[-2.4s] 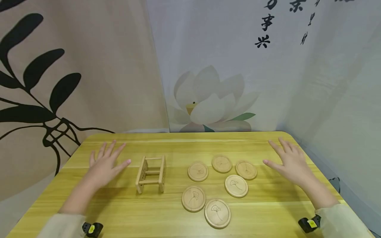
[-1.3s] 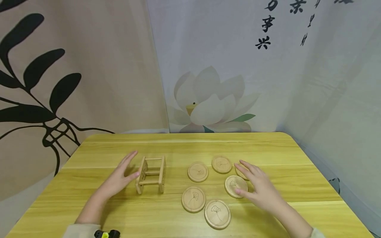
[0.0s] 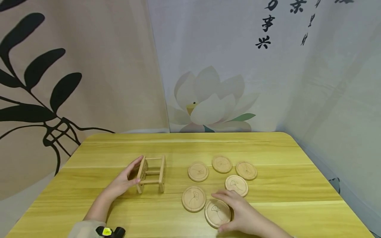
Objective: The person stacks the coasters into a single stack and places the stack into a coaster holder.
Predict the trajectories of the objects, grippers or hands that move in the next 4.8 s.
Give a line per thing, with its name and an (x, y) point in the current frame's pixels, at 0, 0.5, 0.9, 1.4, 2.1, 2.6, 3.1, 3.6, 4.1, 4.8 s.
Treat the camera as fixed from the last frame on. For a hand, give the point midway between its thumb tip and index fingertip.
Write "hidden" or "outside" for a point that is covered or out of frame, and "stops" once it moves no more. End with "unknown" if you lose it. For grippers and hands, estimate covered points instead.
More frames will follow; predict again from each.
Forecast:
round wooden coaster: (218, 214) (218, 214) (218, 213) (216, 211) (206, 202) (198, 199) (194, 197) stops
right hand: (210, 211) (209, 214) (209, 214) (208, 212) (198, 202) (190, 199) (186, 197) (186, 197) unknown

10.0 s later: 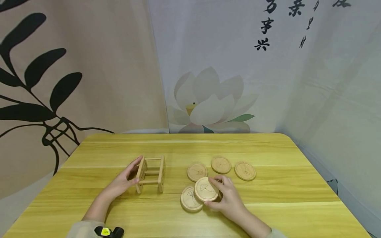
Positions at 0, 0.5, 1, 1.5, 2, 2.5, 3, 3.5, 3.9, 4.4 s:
round wooden coaster: (207, 190) (200, 192) (195, 195) stops
right hand: (202, 191) (195, 194) (191, 196) (190, 197) (190, 198) (193, 194) (205, 181) (219, 173) (229, 170) (238, 169)

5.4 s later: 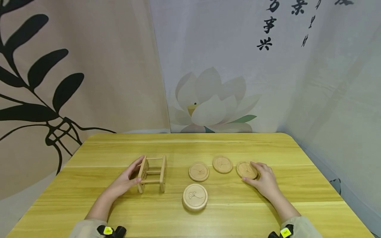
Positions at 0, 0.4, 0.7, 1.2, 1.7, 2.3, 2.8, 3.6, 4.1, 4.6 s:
round wooden coaster: (247, 171) (247, 171) (247, 171) (247, 171) (246, 171) (240, 173) (232, 176) (220, 181) (214, 183) (209, 186)
right hand: (243, 170) (242, 170) (243, 170) (243, 170) (242, 170) (235, 172) (227, 176) (215, 180) (209, 183) (204, 187)

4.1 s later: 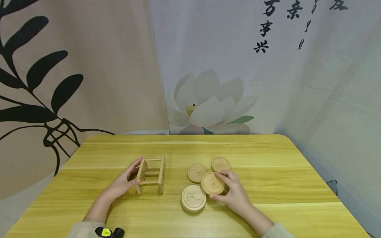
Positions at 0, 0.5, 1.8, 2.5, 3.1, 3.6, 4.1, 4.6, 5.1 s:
round wooden coaster: (213, 184) (207, 187) (196, 193) (195, 195) stops
right hand: (208, 184) (202, 188) (192, 195) (190, 196) (189, 197) (190, 196) (201, 179) (212, 168) (216, 165)

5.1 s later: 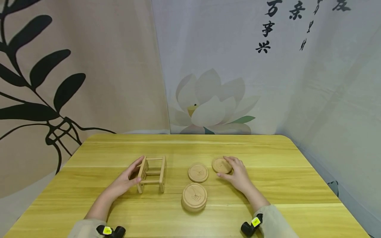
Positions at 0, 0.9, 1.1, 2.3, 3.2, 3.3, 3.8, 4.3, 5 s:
round wooden coaster: (222, 166) (222, 166) (222, 166) (221, 166) (215, 171) (214, 172) (210, 176) (205, 182) (199, 188)
right hand: (217, 165) (216, 165) (216, 165) (216, 165) (209, 171) (208, 171) (204, 175) (200, 181) (194, 190)

